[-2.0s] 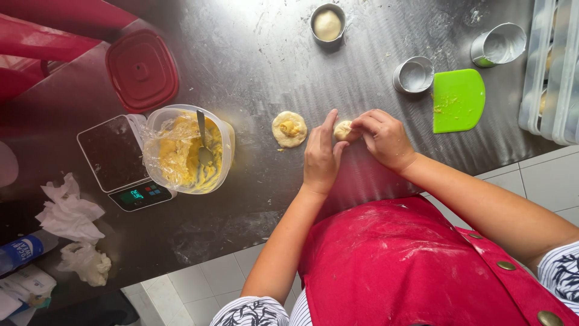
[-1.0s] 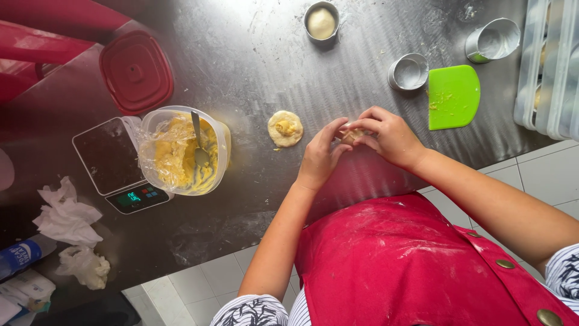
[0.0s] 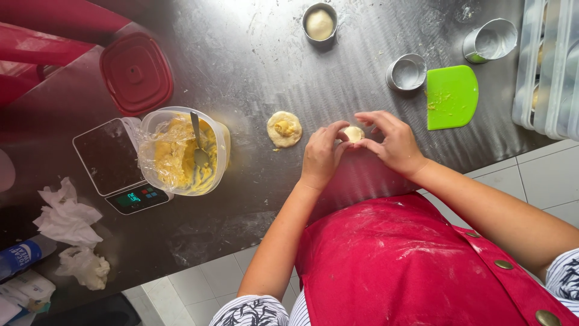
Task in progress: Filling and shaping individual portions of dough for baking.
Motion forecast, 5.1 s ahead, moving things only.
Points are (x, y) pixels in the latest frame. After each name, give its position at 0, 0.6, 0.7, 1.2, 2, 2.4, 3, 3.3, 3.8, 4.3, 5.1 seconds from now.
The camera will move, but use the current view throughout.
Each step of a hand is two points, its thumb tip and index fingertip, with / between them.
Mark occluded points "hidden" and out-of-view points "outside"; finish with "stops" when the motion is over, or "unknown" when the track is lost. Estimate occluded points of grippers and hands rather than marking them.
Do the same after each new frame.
filled dough ball: (353, 135) (351, 134) (350, 133) (357, 136) (374, 125) (381, 126) (400, 105) (405, 99) (414, 95) (428, 65) (419, 66)
small round metal tin: (490, 41) (490, 41) (490, 41) (490, 41) (490, 41) (490, 41) (490, 41) (490, 41) (490, 41) (490, 41) (493, 26)
left hand: (350, 143)/(347, 125) (349, 137)/(343, 123) (351, 137)/(340, 122) (342, 134)/(337, 110) (361, 125)/(363, 104) (366, 125)/(364, 99) (386, 104)/(386, 87) (394, 95)/(396, 82) (403, 90)/(403, 77) (431, 73)/(444, 34) (405, 69)/(430, 41)
right hand: (360, 140)/(359, 121) (355, 147)/(355, 133) (356, 141)/(355, 133) (369, 146)/(368, 126) (388, 132)/(388, 124) (391, 135)/(403, 112) (409, 118)/(419, 92) (426, 96)/(424, 90) (430, 94)/(433, 89) (501, 42)/(501, 34) (476, 48)/outside

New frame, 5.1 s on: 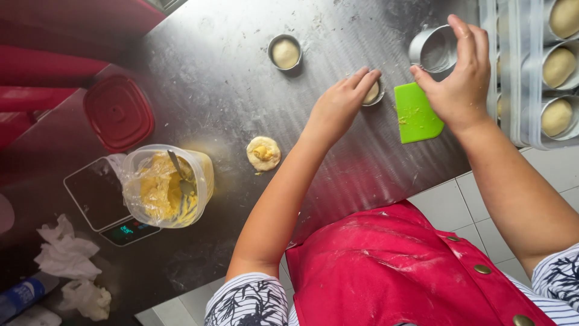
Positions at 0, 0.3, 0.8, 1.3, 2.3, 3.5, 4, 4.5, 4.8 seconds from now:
filled dough ball: (371, 91) (355, 104) stops
dough round with yellow filling: (263, 153) (263, 153) (263, 153) (256, 165) (251, 163) (259, 176) (259, 173) stops
small round metal tin: (434, 50) (336, 133) (315, 131) stops
left hand: (357, 98)/(374, 72) (276, 150)/(273, 132) (252, 182)/(227, 168) (244, 175)/(220, 169) (238, 164)/(219, 140) (254, 174)/(237, 158) (252, 181)/(239, 167) (248, 173)/(238, 166) (255, 185)/(237, 171)
right hand: (421, 72)/(456, 26) (333, 157)/(328, 113) (288, 167)/(278, 150) (263, 158)/(263, 153) (258, 171)/(249, 161) (262, 173)/(245, 142) (273, 175)/(270, 168) (266, 179)/(258, 163) (267, 168)/(267, 164)

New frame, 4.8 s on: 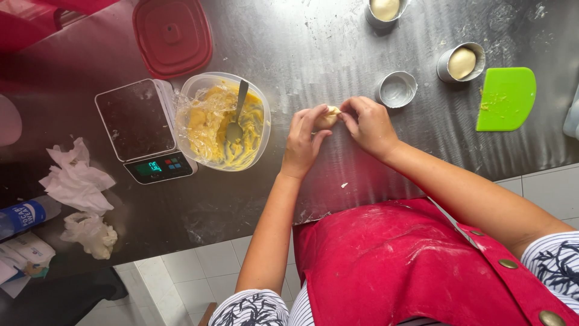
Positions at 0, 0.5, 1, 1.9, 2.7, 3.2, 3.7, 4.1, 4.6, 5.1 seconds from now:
dough round with yellow filling: (328, 116) (335, 122) (333, 120) (336, 115) (322, 116) (316, 117) (371, 134) (438, 102) (462, 83) (454, 94)
left hand: (331, 127)/(321, 105) (335, 134)/(330, 106) (329, 123)/(327, 111) (327, 124)/(323, 110) (330, 131)/(323, 118) (315, 125)/(298, 113) (365, 135)/(341, 101) (413, 99)/(402, 83) (434, 88)/(427, 65) (436, 95)/(419, 64)
right hand: (342, 115)/(343, 110) (339, 131)/(336, 115) (340, 121)/(338, 118) (346, 124)/(343, 103) (333, 140)/(332, 125) (338, 111)/(337, 115) (382, 146)/(373, 127) (469, 95)/(463, 90) (474, 94)/(475, 89) (458, 111)/(474, 69)

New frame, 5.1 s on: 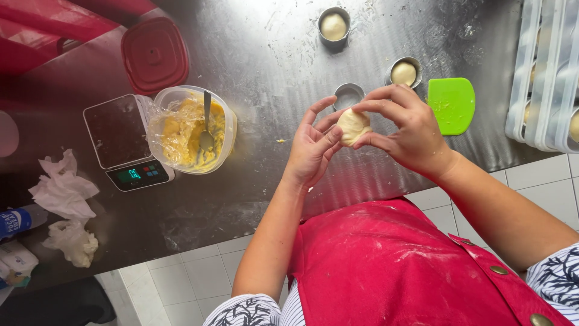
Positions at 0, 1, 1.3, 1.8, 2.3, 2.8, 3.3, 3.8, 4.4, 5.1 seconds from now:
left hand: (339, 127)/(332, 98) (338, 123)/(339, 103) (348, 126)/(337, 98) (343, 125)/(335, 105) (340, 124)/(338, 105) (337, 124)/(335, 105) (344, 120)/(339, 99) (350, 129)/(344, 94) (348, 118)/(345, 94) (354, 103)/(370, 79)
right hand: (353, 142)/(358, 107) (358, 126)/(360, 119) (363, 128)/(372, 114) (364, 127)/(361, 110) (369, 128)/(374, 100) (370, 132)/(370, 126) (367, 128)/(367, 122) (366, 125)/(364, 119) (372, 112)/(366, 108) (399, 85)/(400, 76)

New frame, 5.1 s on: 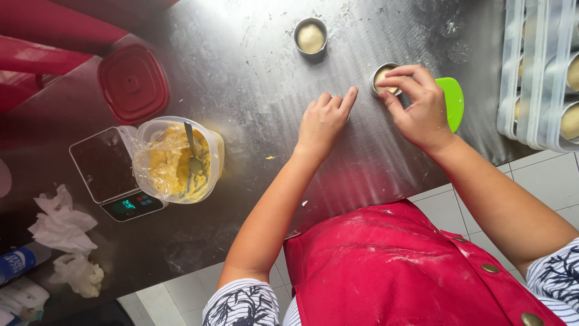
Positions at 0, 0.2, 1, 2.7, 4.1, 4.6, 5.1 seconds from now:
filled dough ball: (385, 81) (386, 78) outside hidden hidden hidden hidden
small round metal tin: (386, 81) (387, 78) outside hidden hidden hidden hidden
small round metal tin: (339, 108) (341, 108) (442, 74) hidden hidden hidden hidden
blue plastic lid: hidden hidden hidden outside (45, 248) outside outside
left hand: (339, 111)/(353, 86) (337, 113)/(353, 84) (442, 99)/(455, 31) outside (26, 277)/(11, 281) outside outside
right hand: (380, 94)/(380, 85) (385, 97)/(392, 63) outside (270, 231)/(260, 234) (140, 280)/(139, 270) (160, 306)/(161, 295) outside

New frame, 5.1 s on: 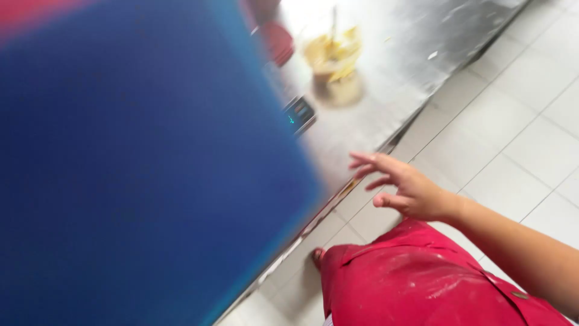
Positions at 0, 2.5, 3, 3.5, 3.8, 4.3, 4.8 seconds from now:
blue plastic lid: (136, 154) hidden outside outside outside outside outside
pink plastic lid: (36, 14) outside stops
left hand: (219, 258)/(165, 244) outside outside outside outside outside outside

